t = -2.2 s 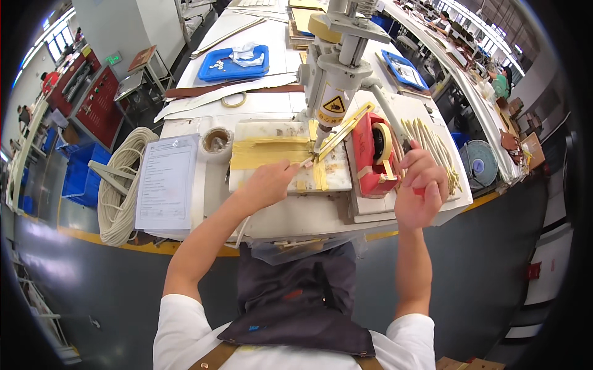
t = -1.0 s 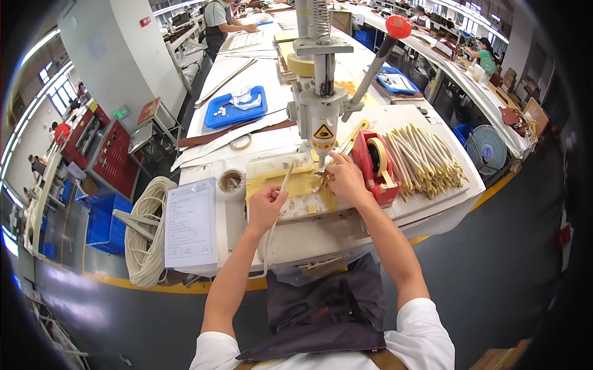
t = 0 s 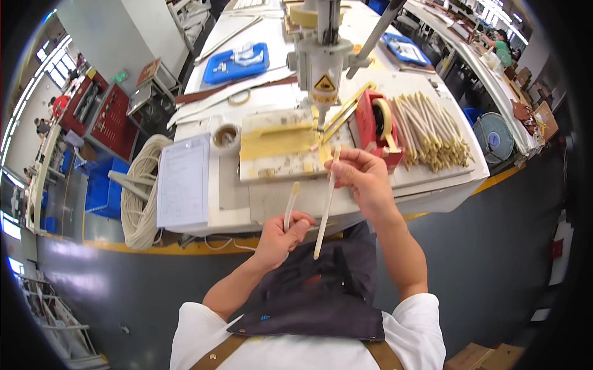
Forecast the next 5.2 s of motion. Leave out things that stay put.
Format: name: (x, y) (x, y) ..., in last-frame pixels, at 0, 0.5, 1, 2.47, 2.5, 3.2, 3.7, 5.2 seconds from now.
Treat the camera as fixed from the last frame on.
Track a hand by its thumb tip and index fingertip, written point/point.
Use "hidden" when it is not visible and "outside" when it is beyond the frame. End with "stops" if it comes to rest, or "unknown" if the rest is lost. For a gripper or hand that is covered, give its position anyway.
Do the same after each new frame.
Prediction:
long white cord: (290, 207) (292, 248) (275, 234) (265, 162) (266, 161) (271, 160) (268, 160) (273, 160)
left hand: (303, 220)/(313, 222) (317, 257)/(317, 248) (268, 229)/(279, 228) (226, 174)/(224, 169) (228, 171)/(226, 167) (233, 171)/(231, 169) (227, 172)/(226, 169) (236, 170)/(235, 167)
right hand: (337, 163)/(333, 154) (337, 168)/(333, 156) (450, 122)/(450, 120) (311, 160)/(313, 156) (311, 159)/(314, 154) (311, 158)/(311, 155) (309, 157)/(310, 155) (317, 158)/(317, 155)

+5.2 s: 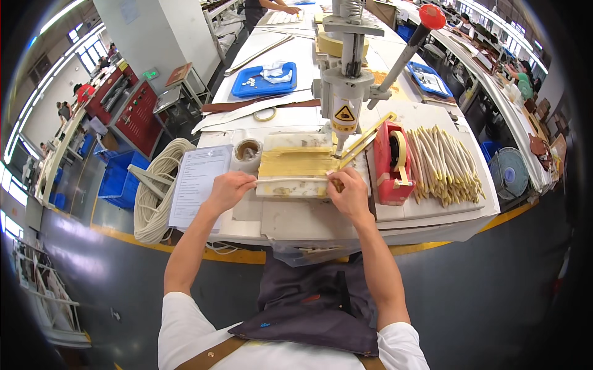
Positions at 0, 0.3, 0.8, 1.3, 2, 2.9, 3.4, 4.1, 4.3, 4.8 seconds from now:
long white cord: (290, 179) (290, 179) (286, 170) (355, 227) (361, 194) (369, 223) (373, 243) (377, 242) (376, 250) (366, 246)
strip of yellow masking tape: hidden hidden (399, 170) (406, 169) (401, 194) (337, 245) (335, 260) (343, 266) (343, 280) (340, 258)
left hand: (253, 183)/(253, 181) (254, 184)/(253, 181) (261, 210)/(266, 211) (306, 265)/(313, 269) (315, 237)/(321, 240) (330, 252)/(335, 242) (331, 251)/(329, 259) (339, 271)/(342, 273) (341, 278)/(344, 286) (327, 259)/(327, 254)
right hand: (332, 182)/(332, 179) (332, 183)/(332, 177) (402, 175)/(404, 182) (414, 177)/(405, 179) (404, 198)/(403, 203) (339, 247)/(349, 252) (335, 267)/(350, 261) (350, 262)/(348, 257) (350, 265)/(347, 262) (347, 266)/(343, 247)

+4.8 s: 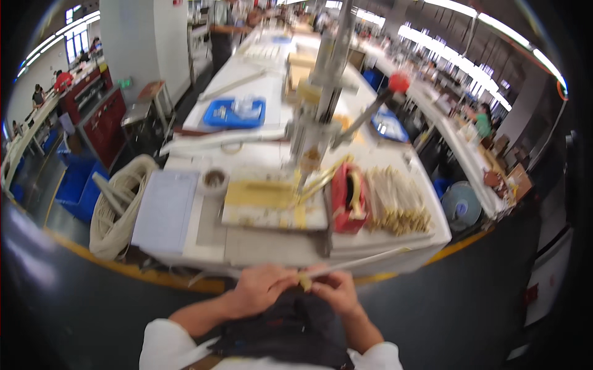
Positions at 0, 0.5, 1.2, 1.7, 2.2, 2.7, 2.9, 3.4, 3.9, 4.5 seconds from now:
long white cord: (329, 269) (317, 272) (331, 289) (317, 264) (289, 230) (296, 206) stops
strip of yellow masking tape: (305, 280) (300, 276) (317, 297) (303, 280) (294, 228) (301, 203) stops
left hand: (294, 281)/(294, 276) (290, 281)/(292, 272) (308, 298)/(308, 299) (298, 286)/(296, 289) (257, 253)/(260, 247) (271, 222)/(272, 218) (270, 218)/(272, 213) (271, 225)/(278, 212) (275, 220)/(281, 212) (277, 219)/(285, 209)
right hand: (311, 289)/(306, 272) (302, 284)/(302, 273) (305, 273)/(306, 258) (301, 280)/(298, 276) (307, 211)/(302, 214) (313, 192)/(328, 180) (311, 190)/(320, 181) (317, 191)/(320, 186) (317, 192)/(319, 191) (315, 192)/(317, 191)

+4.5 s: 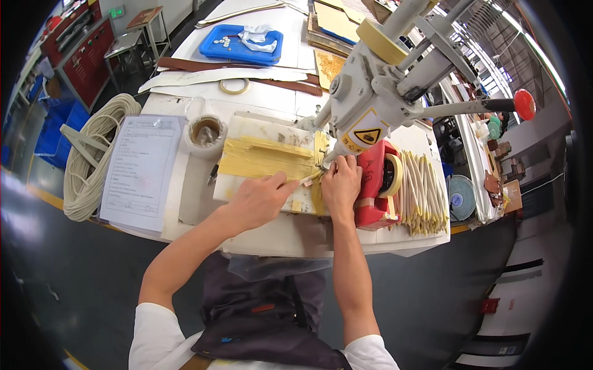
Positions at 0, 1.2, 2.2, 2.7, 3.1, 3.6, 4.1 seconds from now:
press lever with red knob: (468, 107) (473, 154) (457, 102) stops
long white cord: (308, 179) (295, 170) (276, 156) (272, 158) (274, 156) (278, 157) (269, 238)
short white cord piece with taped ends: hidden (350, 151) (350, 146) (346, 145) (347, 147) (350, 153) (312, 274)
left hand: (284, 196)/(295, 184) (278, 185)/(285, 174) (275, 171)/(264, 174) (274, 169)/(263, 172) (274, 170)/(264, 173) (276, 171)/(265, 177) (266, 254)/(275, 248)
right hand: (332, 164)/(334, 162) (518, 169)/(497, 155) (319, 171)/(319, 162) (316, 169)/(317, 161) (319, 172)/(320, 157) (326, 176)/(325, 172) (324, 251)/(328, 226)

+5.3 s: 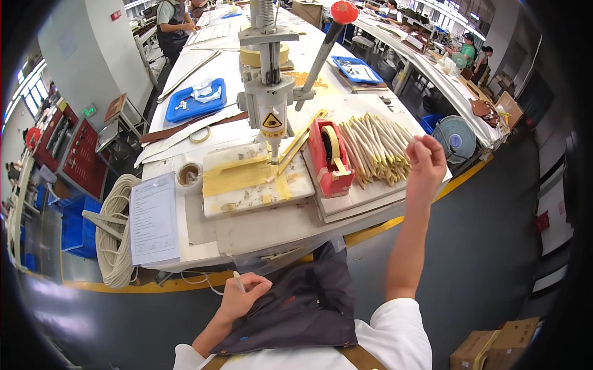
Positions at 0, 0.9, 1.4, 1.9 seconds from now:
long white cord: (240, 283) (276, 287) (271, 282) (262, 277)
left hand: (268, 285)/(269, 283) (287, 288)/(283, 289) (286, 286)/(287, 286) (279, 283)/(280, 282)

